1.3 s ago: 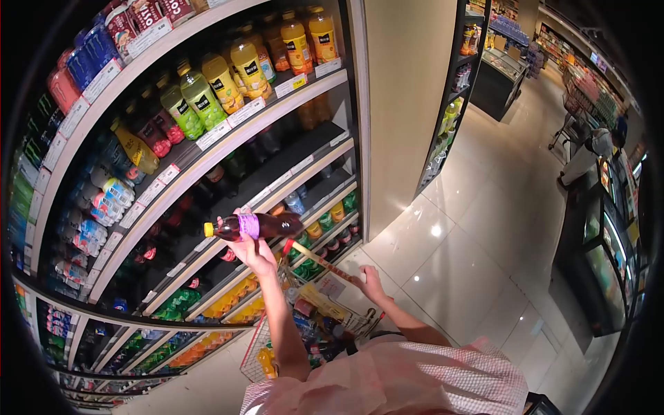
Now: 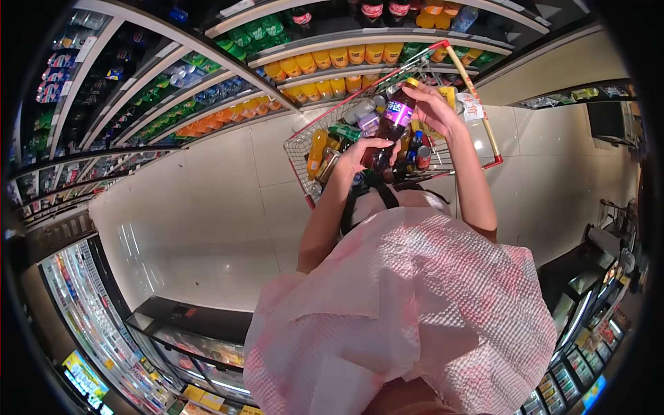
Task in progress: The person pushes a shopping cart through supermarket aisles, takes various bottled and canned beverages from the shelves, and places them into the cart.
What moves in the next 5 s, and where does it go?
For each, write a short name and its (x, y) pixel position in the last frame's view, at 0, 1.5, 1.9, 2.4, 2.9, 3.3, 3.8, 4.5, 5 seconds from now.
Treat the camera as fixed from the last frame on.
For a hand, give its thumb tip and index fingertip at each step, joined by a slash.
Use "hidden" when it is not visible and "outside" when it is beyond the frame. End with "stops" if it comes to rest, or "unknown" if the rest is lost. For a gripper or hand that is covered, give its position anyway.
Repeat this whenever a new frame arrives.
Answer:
red-trimmed wire shopping cart: (386, 135) (383, 137) (374, 144) (350, 176) (320, 184) (312, 182) (313, 175) (316, 181) (316, 181)
Coca-Cola bottle with yellow cap: (371, 10) (371, 10) (371, 10) (371, 10) (371, 10) (372, 7) (369, 23) (371, 127) (384, 146)
left hand: (389, 143)/(397, 145) (338, 204)/(338, 207) (410, 172)/(403, 175) (433, 174)/(396, 171) (378, 200)/(361, 189) (371, 203)/(356, 192) (367, 199)/(343, 201) (399, 151)/(369, 134) (373, 183)/(372, 164)
right hand: (408, 88)/(403, 85) (477, 103)/(481, 115) (461, 119)/(463, 124) (428, 156)/(429, 163) (366, 59)/(370, 45) (359, 2)/outside (370, 30)/(360, 16) (334, 98)/(331, 110) (387, 125)/(362, 104)

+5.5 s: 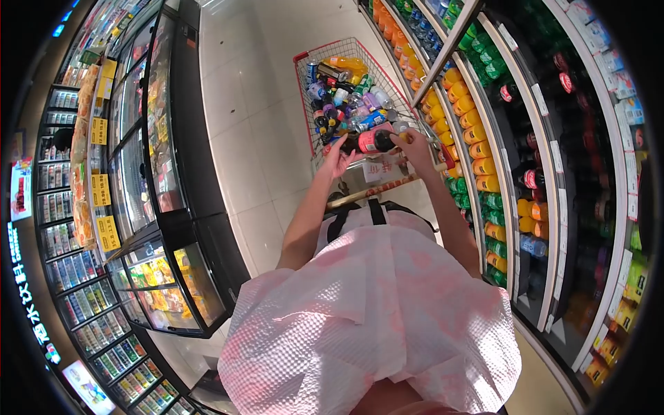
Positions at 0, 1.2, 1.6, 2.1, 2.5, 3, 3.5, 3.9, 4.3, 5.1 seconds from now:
red-trimmed wire shopping cart: (358, 114) (346, 82) (342, 53) (337, 24) (325, 1) outside outside outside outside outside
left hand: (345, 135)/(353, 141) (314, 150)/(307, 157) (302, 110)/(295, 117) (296, 67)/(290, 72) (289, 40)/(283, 44) (285, 11)/(278, 14) (285, 1)/(279, 5) outside outside outside
right hand: (392, 137)/(396, 139) (432, 109)/(441, 108) (419, 104)/(422, 107) (408, 63)/(412, 60) (390, 28)/(395, 35) outside outside outside outside outside

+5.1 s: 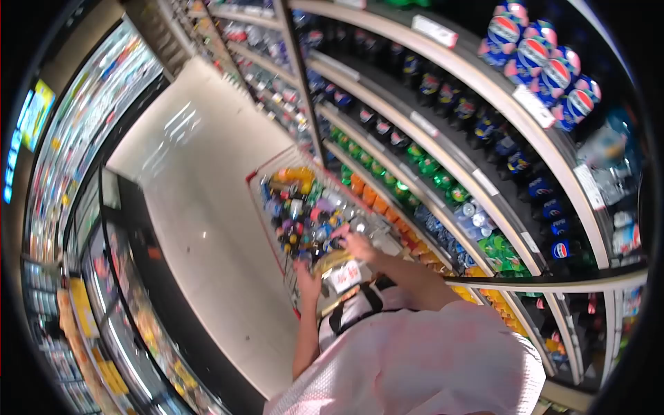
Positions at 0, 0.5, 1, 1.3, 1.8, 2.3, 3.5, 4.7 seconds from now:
red-trimmed wire shopping cart: (311, 223) (319, 227) (324, 227) (324, 227) (320, 229) (320, 229) (315, 220) (248, 155)
Pepsi bottle with blue and yellow label: (337, 234) (346, 236) (351, 237) (351, 237) hidden hidden hidden hidden
Pepsi bottle with blue label: (564, 250) (564, 250) (569, 248) (572, 246) (496, 236) (344, 254) (341, 230) (341, 230)
left hand: (318, 270)/(306, 261) (317, 277)/(313, 278) (315, 277)/(311, 275) (315, 277)/(311, 274) (381, 265)/(360, 234) (344, 274)/(334, 252) (294, 288)/(284, 287) (239, 225)/(240, 230)
right hand: (340, 243)/(342, 238) (368, 231)/(363, 224) (572, 233)/(589, 247) (569, 239)/(582, 247) (487, 237)/(520, 220) (362, 239)/(365, 239) (398, 236)/(402, 235) (329, 165)/(336, 166)

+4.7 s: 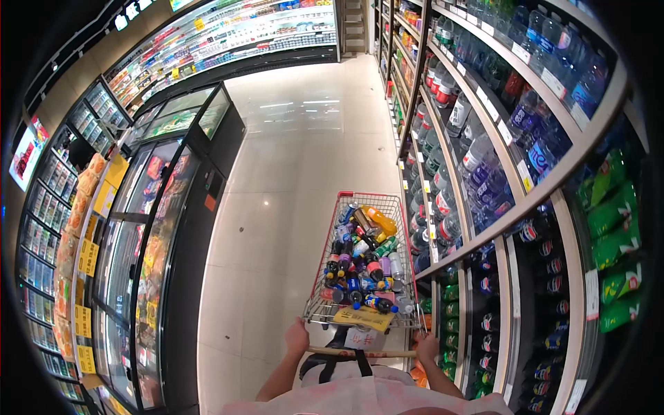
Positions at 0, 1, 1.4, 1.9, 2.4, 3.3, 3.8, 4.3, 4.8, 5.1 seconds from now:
red-trimmed wire shopping cart: (365, 265) (360, 147) (357, 115) (357, 86) (359, 68) (361, 44) (362, 36) (363, 31) stops
left hand: (304, 322)/(301, 324) (314, 174)/(312, 178) (318, 133)/(316, 136) (324, 95)/(322, 98) (330, 71)/(328, 73) (338, 43)/(337, 46) (342, 33)/(341, 35) (343, 29)/(342, 31) stops
right hand: (421, 335)/(425, 337) (412, 192)/(414, 194) (402, 143)/(405, 146) (392, 104)/(395, 106) (387, 79)/(388, 82) (381, 49)/(382, 50) (379, 40)/(380, 42) (377, 32)/(378, 33) (376, 29)/(378, 30) (375, 21)/(376, 22)

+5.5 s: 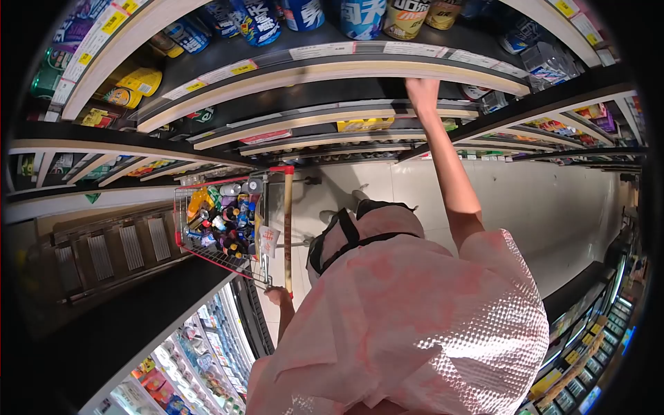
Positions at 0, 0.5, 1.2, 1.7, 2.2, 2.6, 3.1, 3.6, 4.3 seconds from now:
red-trimmed wire shopping cart: (230, 220) (233, 225) (237, 218) (237, 218) (237, 218) (237, 218) (228, 217) (233, 218) (247, 222)
red and white Budweiser can: hidden hidden (284, 189) (254, 240) (247, 248) stops
left hand: (273, 286)/(270, 290) (272, 284)/(273, 287) (317, 226)/(263, 202) (242, 256)/(244, 243) (244, 239)/(242, 241) (243, 237)/(236, 238) (280, 232)/(259, 233) (295, 244)/(283, 240) (315, 256)/(310, 250)
right hand: (405, 66)/(412, 57) (395, 76)/(397, 62) (261, 180)/(269, 152) (245, 241)/(244, 224) (263, 259)/(255, 251) (308, 226)/(308, 226) (439, 120)/(441, 131) (476, 76)/(494, 77) (468, 86)/(477, 77)

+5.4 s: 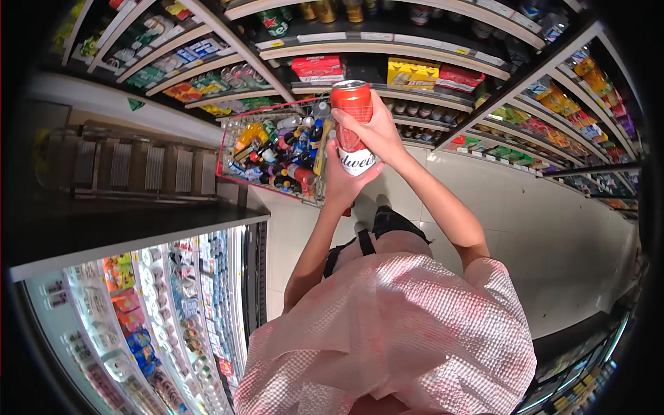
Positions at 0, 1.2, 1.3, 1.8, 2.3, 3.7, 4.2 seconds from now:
red and white Budweiser can: (354, 127) (276, 148) (274, 150) (280, 166) (281, 158) (218, 141) (218, 141)
left hand: (380, 167)/(350, 142) (278, 143)/(285, 144) (279, 145)/(287, 146) (277, 155)/(286, 155) (292, 159)/(289, 152) (267, 143)/(254, 124) (273, 192)/(276, 173)
right hand: (339, 115)/(351, 100) (284, 136)/(300, 146) (295, 135)/(303, 147) (277, 144)/(282, 147) (280, 103)/(281, 104) (244, 136)/(257, 123) (250, 164)/(255, 163)

